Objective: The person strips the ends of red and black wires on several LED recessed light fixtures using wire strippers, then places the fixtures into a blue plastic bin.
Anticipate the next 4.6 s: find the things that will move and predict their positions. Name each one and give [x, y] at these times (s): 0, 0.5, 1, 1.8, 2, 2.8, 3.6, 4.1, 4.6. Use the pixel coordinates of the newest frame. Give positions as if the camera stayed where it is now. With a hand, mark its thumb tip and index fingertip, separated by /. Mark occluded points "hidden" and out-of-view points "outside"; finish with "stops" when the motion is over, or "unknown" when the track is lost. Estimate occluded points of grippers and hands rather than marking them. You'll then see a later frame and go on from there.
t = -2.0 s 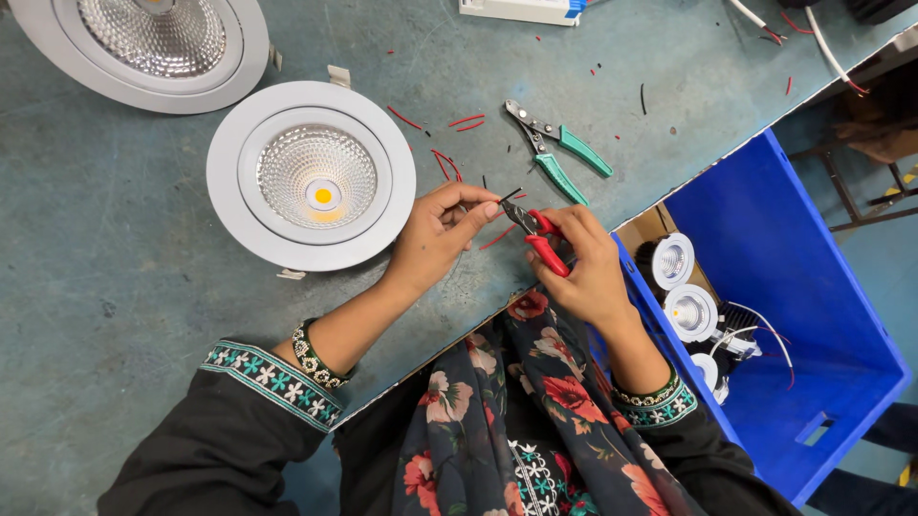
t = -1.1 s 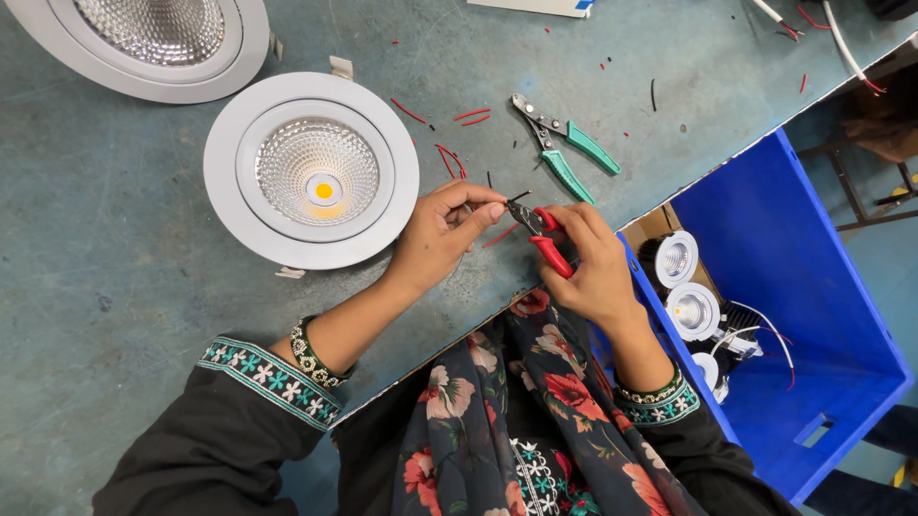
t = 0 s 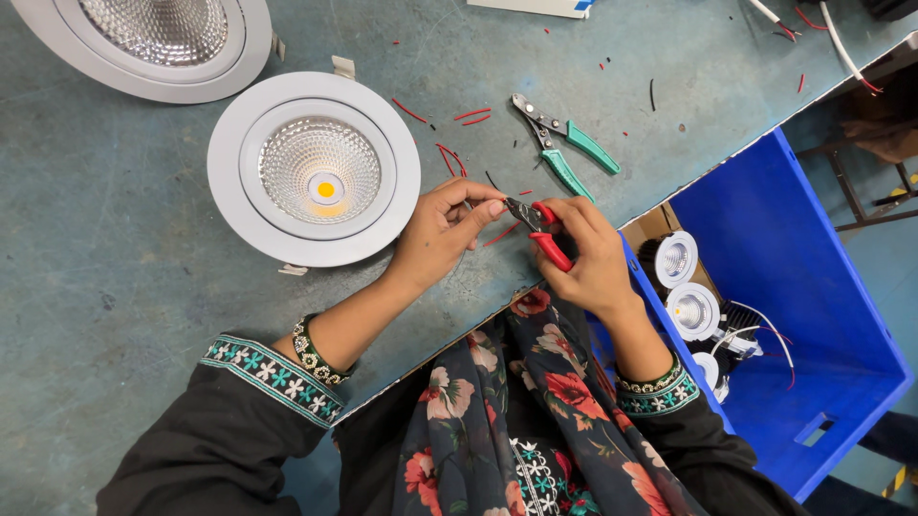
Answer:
red-handled wire cutters: [539, 228] [625, 109] stops
green-handled wire strippers: [558, 142] [558, 142] [558, 142] [558, 142] [558, 142] [589, 185] [524, 202] stops
left hand: [498, 210]/[503, 203] [503, 215]/[507, 207] [502, 212]/[498, 206] [501, 220]/[494, 207] [501, 220]/[495, 211] [483, 198]/[479, 189] [478, 194]/[479, 187] stops
right hand: [541, 250]/[541, 207] [607, 124]/[647, 81] [511, 213]/[509, 206] [512, 219]/[515, 215] [524, 211]/[527, 208] [586, 207]/[568, 223] [533, 230]/[532, 189] [515, 224]/[532, 205] [508, 220]/[538, 209]

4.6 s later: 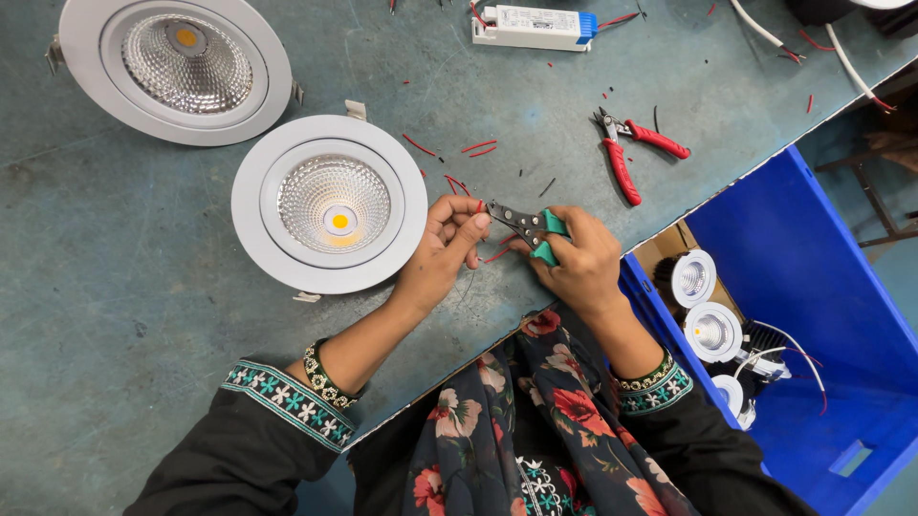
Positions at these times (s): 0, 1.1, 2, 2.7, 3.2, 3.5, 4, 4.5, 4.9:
green-handled wire strippers: [534, 231] [568, 197] [600, 186] [531, 223] stops
right hand: [515, 246]/[543, 235] [541, 232]/[532, 221] [544, 217]/[550, 205] [549, 255]/[525, 212] [542, 255]/[530, 221] [544, 255]/[532, 222] [519, 249]/[540, 230] [538, 242]/[538, 224] [541, 243]/[536, 219]

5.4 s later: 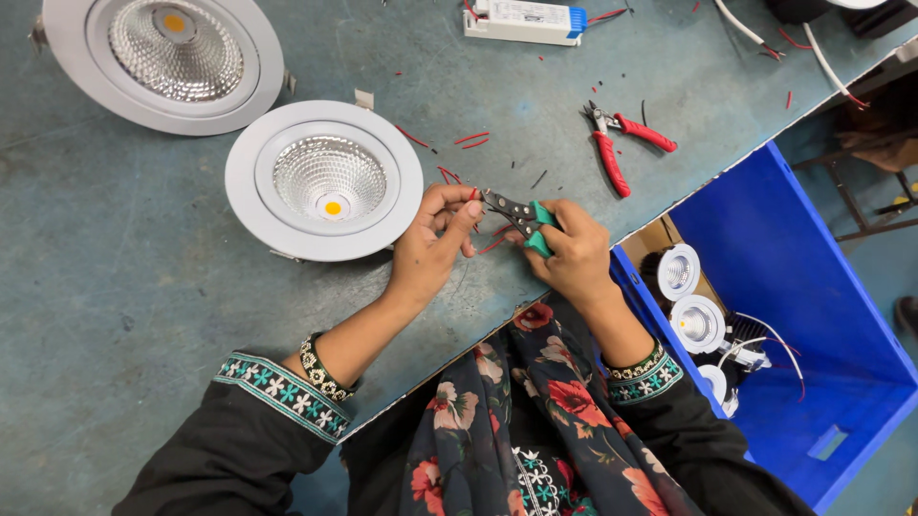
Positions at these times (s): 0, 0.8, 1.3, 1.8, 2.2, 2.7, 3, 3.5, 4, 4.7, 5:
green-handled wire strippers: [526, 222] [612, 183] [562, 186] [570, 197] [653, 202] [558, 205] [559, 204] [558, 215] [569, 222] [525, 225] [524, 224]
left hand: [477, 210]/[479, 198] [489, 217]/[491, 210] [506, 234]/[503, 230] [508, 233]/[505, 224] [497, 229]/[495, 222] [504, 238]/[502, 232] [505, 241]/[500, 232] [497, 231]/[497, 223] [482, 231]/[483, 224] stops
right hand: [514, 237]/[532, 225] [595, 215]/[575, 208] [524, 238]/[519, 222] [526, 231]/[528, 224] [609, 208]/[601, 199] [517, 237]/[516, 223] [515, 239]/[515, 230] [515, 242]/[520, 235] [576, 235]/[565, 217] [538, 247]/[512, 209] [536, 246]/[514, 210]

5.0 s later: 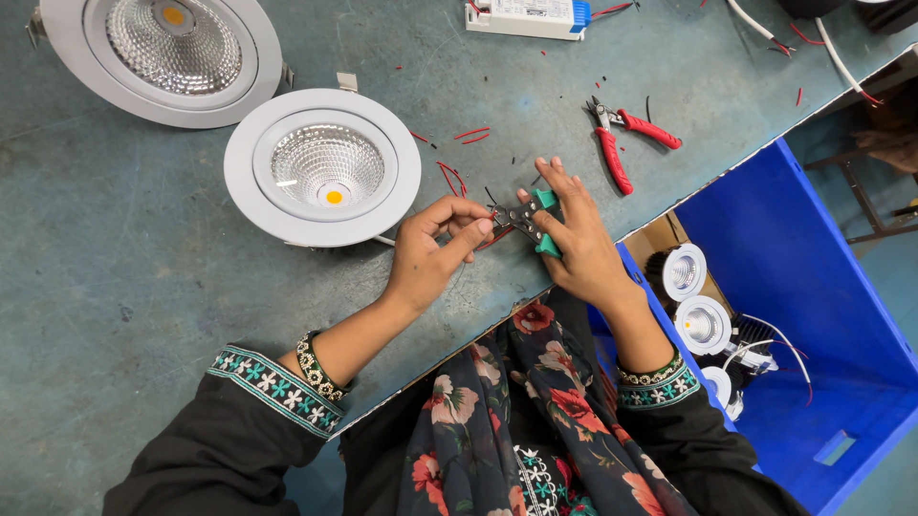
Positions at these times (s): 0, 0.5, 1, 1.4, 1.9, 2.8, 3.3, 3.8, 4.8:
green-handled wire strippers: [531, 221] [530, 223] [535, 226] [536, 228] [609, 198] [573, 178] [559, 171] stops
white round LED recessed light fixture: [323, 168] [323, 168] [322, 168] [322, 169] [324, 169] [322, 173] [306, 154] outside outside
left hand: [485, 226]/[489, 221] [487, 228]/[490, 223] [487, 227]/[490, 223] [490, 228]/[491, 227] [486, 223]/[496, 231] [507, 294]/[509, 243] [338, 227]/[258, 164] outside outside
right hand: [543, 243]/[521, 206] [542, 245]/[519, 206] [538, 242]/[543, 228] [527, 245]/[554, 241] [602, 218]/[590, 251] [558, 199]/[568, 182] [545, 199]/[564, 176] [547, 199]/[565, 177] [553, 199]/[572, 176]

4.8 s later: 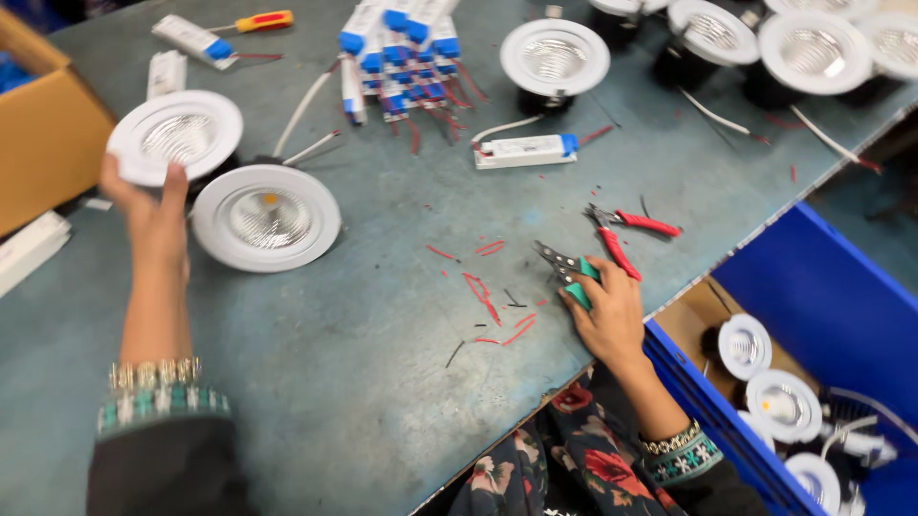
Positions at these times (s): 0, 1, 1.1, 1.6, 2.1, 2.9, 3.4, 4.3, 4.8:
white round LED recessed light fixture: [743, 345] [743, 345] [743, 345] [755, 349] [770, 350] [703, 280] [486, 283] [420, 329] [420, 329]
left hand: [192, 173]/[126, 155] [591, 373]/[597, 349] [585, 371]/[597, 347] [587, 358]/[596, 340] [578, 367]/[587, 347] [618, 352]/[619, 328] [594, 455]/[615, 407] [521, 364]/[509, 308] [543, 316]/[541, 302]
right hand: [564, 295]/[576, 274] [728, 350]/[730, 349] [726, 372]/[732, 374] [714, 371]/[744, 363] [747, 355]/[773, 359] [755, 296]/[732, 253] [506, 312]/[493, 269] [576, 308]/[584, 285] [597, 299]/[616, 271]

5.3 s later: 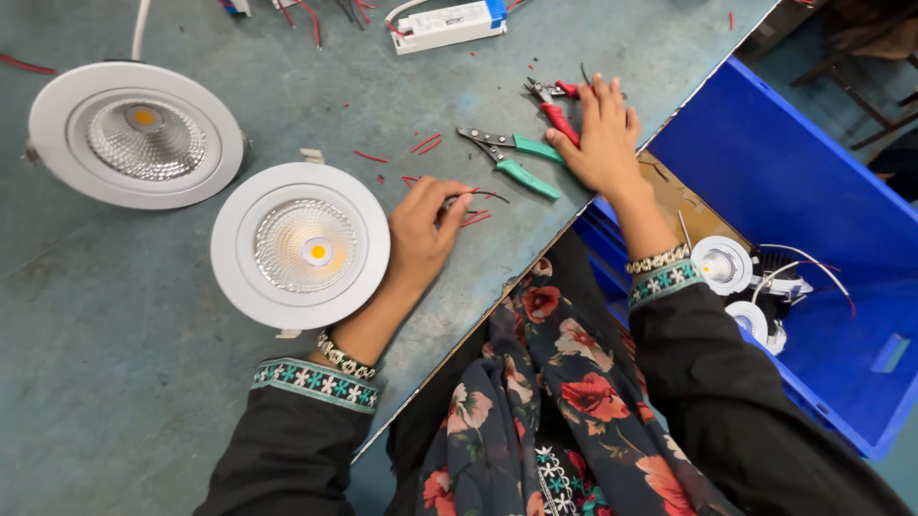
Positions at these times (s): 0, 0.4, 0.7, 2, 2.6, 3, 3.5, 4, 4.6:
red-handled wire cutters: [555, 105] [543, 112] [521, 180] [445, 244] [466, 243] [470, 252] [531, 122] [536, 114] [536, 114]
white round LED recessed light fixture: [300, 247] [300, 247] [284, 265] [272, 267] [278, 264] [285, 265] stops
left hand: [467, 198]/[463, 190] [466, 202]/[463, 201] [451, 199]/[456, 200] [452, 214]/[458, 217] [453, 215]/[459, 217] [446, 209]/[456, 207] [449, 212]/[449, 204] [447, 209]/[446, 206] [463, 220]/[458, 212]
right hand: [552, 132]/[586, 82] [551, 118]/[580, 73] [557, 191]/[567, 152] [500, 260]/[488, 229] [497, 257]/[496, 230] [519, 237]/[480, 253] [519, 159]/[536, 118] [467, 211]/[465, 207] [502, 197]/[505, 201]

